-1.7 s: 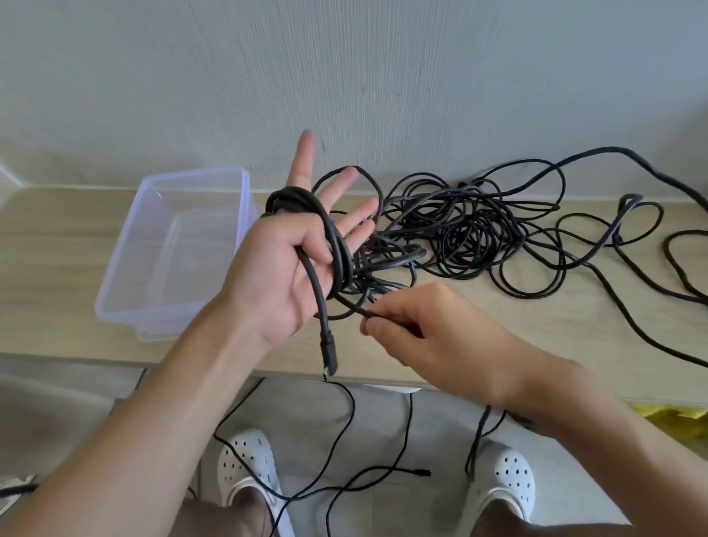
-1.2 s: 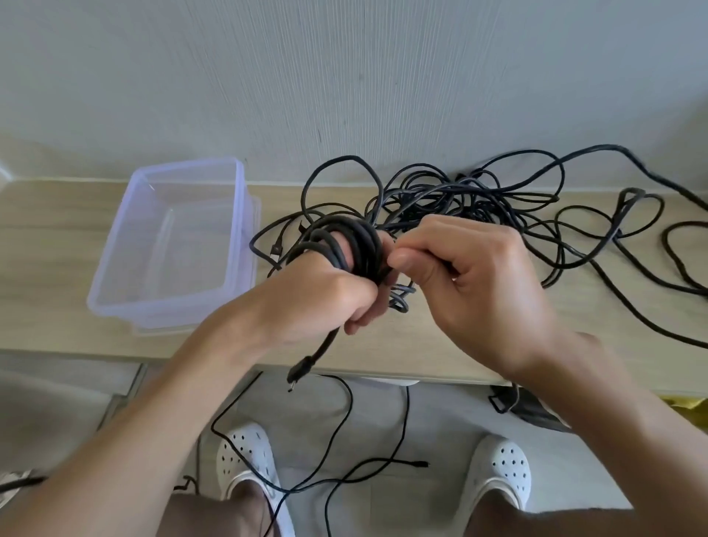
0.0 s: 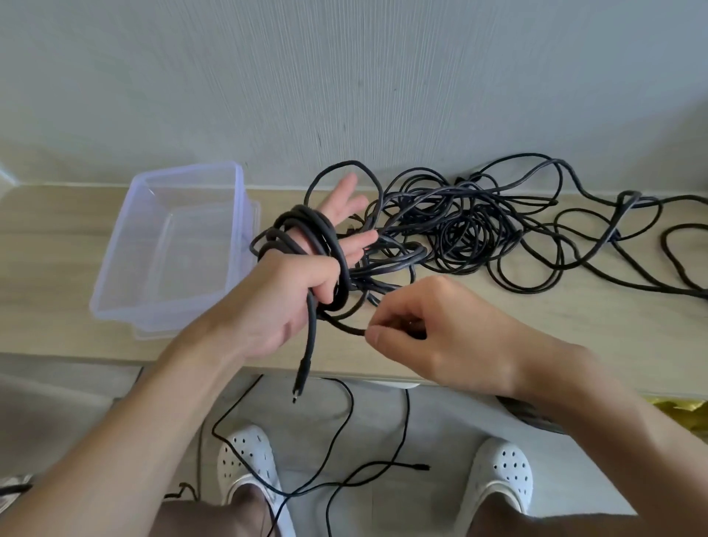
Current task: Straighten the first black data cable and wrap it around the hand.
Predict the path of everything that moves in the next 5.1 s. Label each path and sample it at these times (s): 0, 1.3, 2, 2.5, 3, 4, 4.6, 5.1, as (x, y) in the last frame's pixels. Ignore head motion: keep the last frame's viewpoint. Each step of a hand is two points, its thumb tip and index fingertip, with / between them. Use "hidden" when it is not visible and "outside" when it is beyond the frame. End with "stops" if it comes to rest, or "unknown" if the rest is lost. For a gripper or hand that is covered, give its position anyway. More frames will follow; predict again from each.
thick black data cable: (323, 238) (346, 252) (365, 265) (390, 304) (314, 232) (317, 238) (369, 292) (389, 304)
left hand: (336, 297)/(369, 188) (343, 284)/(360, 169) (363, 338)/(364, 340) (401, 329)/(478, 210) (320, 283)/(352, 174) (322, 261)/(350, 151) (349, 354)/(381, 357) (399, 344)/(473, 318)
right hand: (364, 327)/(378, 349) (367, 315)/(380, 346) (396, 258)/(393, 263) (396, 251)/(420, 175) (384, 302)/(402, 330) (361, 307)/(367, 328) (378, 269)/(390, 276) (404, 222)/(379, 245)

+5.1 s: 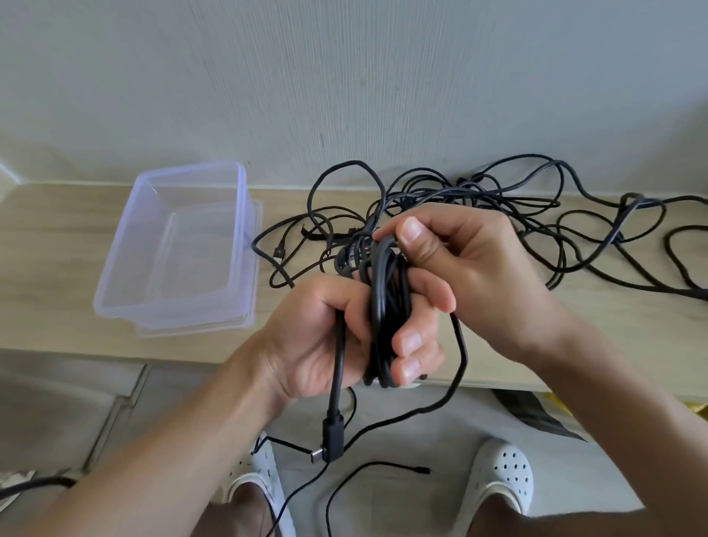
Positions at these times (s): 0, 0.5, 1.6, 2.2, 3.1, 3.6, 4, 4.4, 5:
thick black data cable: (386, 301) (366, 268) (378, 281) (360, 254) (392, 297) (344, 243) (136, 157) hidden hidden
left hand: (395, 340)/(469, 315) (370, 288)/(415, 200) (363, 381)/(401, 366) (350, 298)/(396, 202) (363, 360)/(449, 309) (331, 288)/(380, 184) (221, 364)/(356, 108) unknown
right hand: (401, 221)/(377, 243) (401, 294)/(399, 315) (436, 195)/(421, 204) (382, 287)/(380, 306) (396, 238)/(376, 225) (379, 297)/(385, 337) (325, 350)/(409, 418) unknown

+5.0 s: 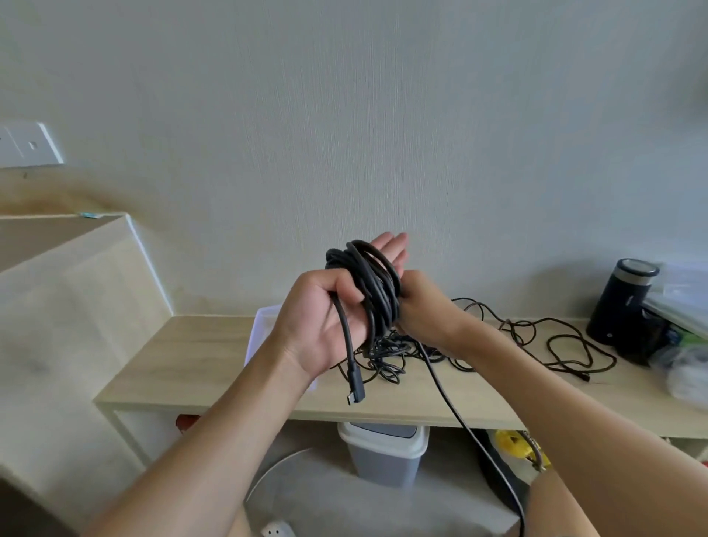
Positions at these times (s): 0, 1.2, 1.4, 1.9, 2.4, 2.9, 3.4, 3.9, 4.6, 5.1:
thick black data cable: (374, 283) (352, 319) (350, 317) (355, 288) (318, 277) (331, 335) (341, 307) (359, 269) (324, 268) (362, 321)
left hand: (371, 299)/(405, 240) (336, 351)/(381, 346) (339, 338)/(388, 325) (346, 308)/(398, 257) (325, 320)/(344, 262) (314, 372)/(349, 387) (320, 334)/(378, 329) (352, 291)/(389, 236) (337, 313)/(371, 288) (356, 333)/(407, 343)
right hand: (385, 299)/(383, 312) (365, 280)/(365, 285) (366, 265)/(363, 280) (369, 315)/(368, 333) (355, 336)/(356, 350) (346, 343)/(357, 339) (363, 263)/(378, 287) (368, 301)/(376, 327) (377, 311)/(380, 326) (368, 278)/(363, 276)

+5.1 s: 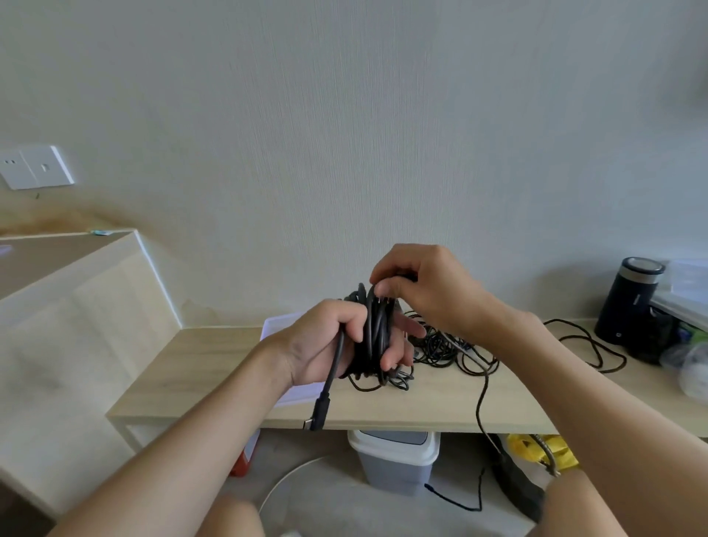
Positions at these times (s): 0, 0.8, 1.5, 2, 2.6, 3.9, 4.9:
thick black data cable: (372, 330) (356, 268) (351, 312) (393, 336) (401, 345) (315, 293) (373, 322)
left hand: (366, 343)/(417, 350) (344, 281)/(385, 247) (357, 348)/(376, 346) (385, 363)/(439, 345) (435, 317)/(431, 326) (362, 301)/(365, 281) (394, 347)/(427, 347)
right hand: (376, 287)/(371, 285) (372, 324)/(374, 341) (376, 321)/(376, 301) (386, 260)/(386, 283) (405, 255)/(399, 281) (386, 330)/(388, 345) (378, 279)/(388, 298)

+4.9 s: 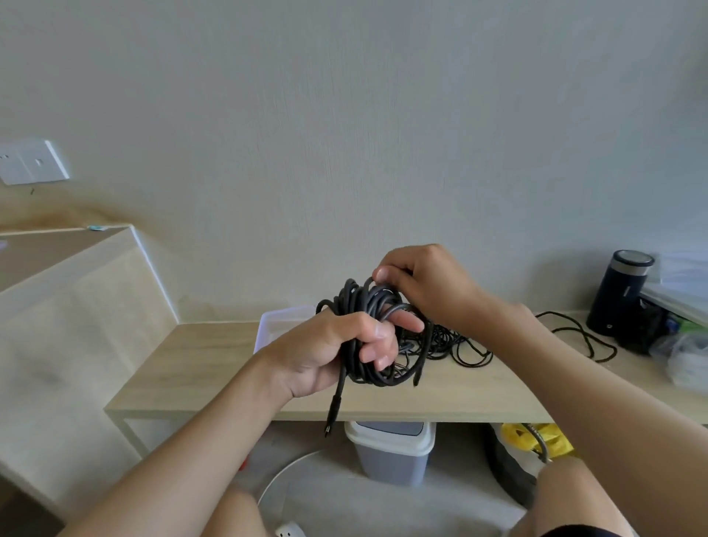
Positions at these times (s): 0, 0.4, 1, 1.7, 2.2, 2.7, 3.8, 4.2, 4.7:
thick black data cable: (367, 310) (383, 334) (316, 288) (366, 346) (398, 333) (398, 334) (396, 345) (393, 347) (400, 347)
left hand: (387, 333)/(420, 333) (391, 295)/(422, 283) (346, 277)/(350, 266) (402, 371)/(406, 371) (399, 327)/(410, 332) (402, 325)/(410, 332) (396, 335)/(399, 337) (395, 345)/(385, 349) (402, 350)/(396, 354)
right hand: (372, 269)/(383, 287) (389, 290)/(397, 309) (373, 354)/(390, 369) (385, 337)/(383, 319) (403, 289)/(373, 313) (395, 310)/(405, 329) (391, 329)/(390, 327) (386, 330)/(385, 325) (394, 316)/(382, 325)

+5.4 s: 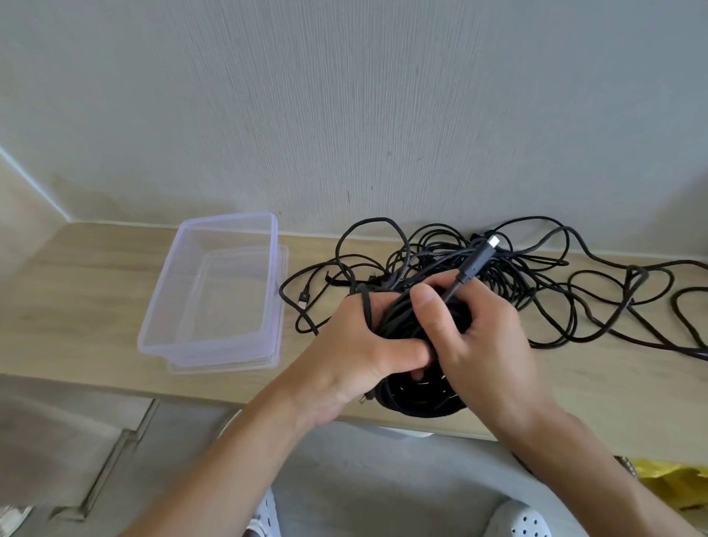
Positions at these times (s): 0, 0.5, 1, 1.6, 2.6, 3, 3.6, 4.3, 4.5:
thick black data cable: (423, 349) (444, 341) (480, 321) (469, 359) (419, 345) (358, 295) (366, 299) (356, 291) (360, 288)
left hand: (427, 354)/(433, 343) (333, 255)/(340, 287) (317, 275)/(331, 294) (464, 310)/(470, 299) (397, 313)/(412, 317) (341, 293)/(346, 288) (351, 301)/(359, 298) (347, 296)/(369, 282) (349, 299)/(374, 292)
right hand: (421, 288)/(410, 304) (459, 261)/(448, 300) (511, 237)/(500, 296) (440, 263)/(451, 314) (416, 243)/(408, 241) (376, 364)/(373, 356) (512, 294)/(514, 271) (415, 308)/(397, 335) (410, 310)/(391, 326)

